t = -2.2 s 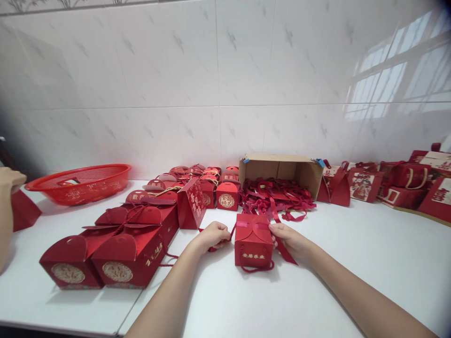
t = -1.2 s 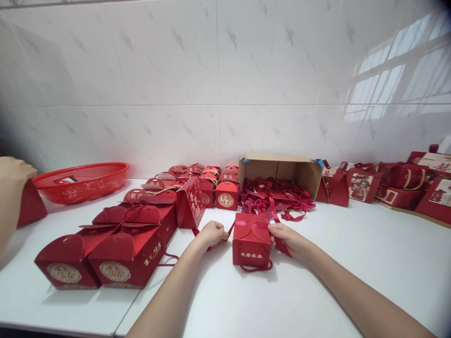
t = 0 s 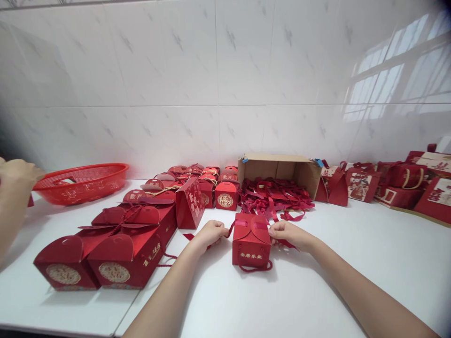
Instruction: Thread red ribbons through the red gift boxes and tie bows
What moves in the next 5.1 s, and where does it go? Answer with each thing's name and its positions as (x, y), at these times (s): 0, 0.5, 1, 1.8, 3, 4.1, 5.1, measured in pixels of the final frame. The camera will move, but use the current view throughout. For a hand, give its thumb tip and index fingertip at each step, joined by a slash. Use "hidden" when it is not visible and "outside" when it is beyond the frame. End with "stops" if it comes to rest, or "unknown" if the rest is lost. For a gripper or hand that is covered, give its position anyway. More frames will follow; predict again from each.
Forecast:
red gift box with gold print and cord handle: (251, 242) (251, 242) (251, 242) (251, 242) (250, 252) (251, 252) (247, 225)
red satin ribbon: (252, 224) (253, 225) (252, 225) (253, 224) (252, 226) (253, 227) (254, 194)
left hand: (230, 234)/(220, 233) (229, 232)/(221, 232) (230, 227)/(221, 228) (230, 225)/(220, 228) (196, 206)/(196, 220) (201, 204)/(200, 216) (240, 162)/(242, 154)
right hand: (267, 232)/(274, 243) (267, 236)/(277, 245) (267, 239)/(278, 246) (290, 234)/(300, 230) (305, 209)/(311, 224) (311, 213)/(312, 228) (263, 170)/(258, 159)

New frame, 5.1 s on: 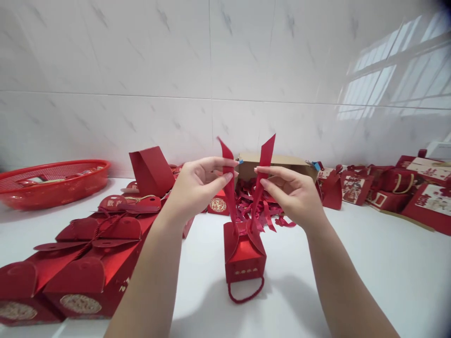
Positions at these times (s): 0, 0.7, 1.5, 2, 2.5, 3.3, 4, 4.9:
red gift box with gold print and cord handle: (244, 253) (241, 257) (237, 261) (237, 270) (236, 270) (229, 274) (238, 276) (238, 274)
red satin ribbon: (252, 214) (253, 215) (252, 216) (252, 222) (253, 224) (250, 225) (257, 229) (257, 227)
left hand: (236, 175)/(239, 164) (237, 172)/(236, 156) (227, 158)/(221, 161) (233, 181)/(219, 165) (224, 161)/(219, 163) (226, 159)/(219, 159) (235, 168)/(228, 165) (236, 165)/(231, 163)
right hand: (263, 184)/(258, 170) (269, 181)/(263, 170) (271, 180)/(265, 171) (273, 180)/(267, 171) (273, 185)/(268, 172) (279, 179)/(275, 169) (278, 180)/(274, 170) (276, 177)/(272, 162)

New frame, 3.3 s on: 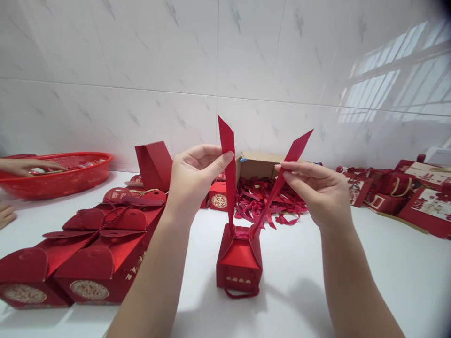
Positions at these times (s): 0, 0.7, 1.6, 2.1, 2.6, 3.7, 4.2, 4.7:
red gift box with gold print and cord handle: (239, 261) (247, 263) (247, 262) (247, 262) (248, 266) (246, 267) (246, 270) (245, 273)
red satin ribbon: (259, 218) (264, 222) (265, 220) (257, 191) (251, 207) (248, 240) (246, 241) (246, 248)
left hand: (238, 154)/(230, 153) (246, 163)/(238, 160) (247, 160)/(240, 159) (266, 191)/(250, 159) (249, 192)/(250, 176) (173, 246)/(197, 225) (234, 249)/(227, 230) (237, 256)/(214, 254)
right hand: (286, 176)/(283, 166) (286, 177)/(282, 166) (283, 173)/(280, 159) (263, 194)/(250, 185) (264, 203)/(246, 206) (320, 249)/(315, 245) (259, 236)/(262, 239) (256, 241)/(272, 237)

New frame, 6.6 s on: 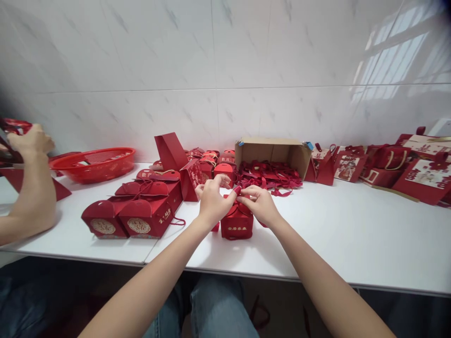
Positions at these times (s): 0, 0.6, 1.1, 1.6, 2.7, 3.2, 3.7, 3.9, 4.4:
red gift box with gold print and cord handle: (237, 219) (237, 219) (235, 220) (236, 220) (234, 223) (233, 225) stops
red satin ribbon: (237, 194) (237, 199) (235, 192) (234, 202) (235, 202) (235, 203) (237, 209) (237, 209) (231, 208)
left hand: (235, 190)/(231, 183) (225, 198)/(220, 210) (244, 175)/(245, 180) (232, 197)/(230, 200) (235, 197)/(233, 197) (233, 205)/(233, 203) (231, 205)/(232, 206) (229, 204)/(230, 205) (224, 201)/(227, 204)
right hand: (238, 197)/(235, 192) (241, 197)/(239, 198) (232, 200)/(232, 207) (237, 197)/(240, 199) (234, 201)/(234, 205) (233, 197)/(230, 202) (243, 213)/(239, 214) (248, 199)/(240, 196) (239, 205)/(228, 207)

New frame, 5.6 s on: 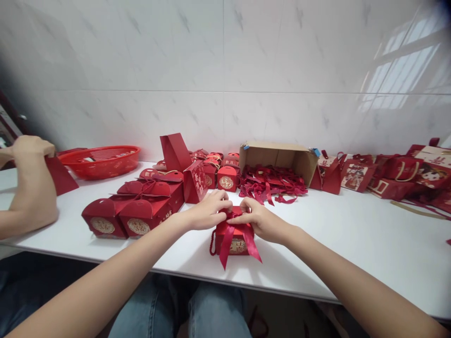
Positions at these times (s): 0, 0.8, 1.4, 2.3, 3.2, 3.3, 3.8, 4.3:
red satin ribbon: (233, 220) (240, 218) (242, 218) (243, 217) (243, 221) (243, 221) (232, 220) (229, 221)
left hand: (224, 213)/(227, 217) (239, 210)/(234, 217) (245, 215)/(238, 218) (243, 214)/(236, 219) (245, 222)/(241, 221) (244, 224)/(240, 220) (226, 209)/(231, 214) (230, 206)/(225, 217)
right hand: (241, 221)/(227, 225) (248, 215)/(240, 219) (253, 209)/(260, 215) (252, 214)/(248, 210) (258, 213)/(257, 217) (259, 216)/(256, 217) (237, 218)/(238, 219) (233, 222)/(240, 224)

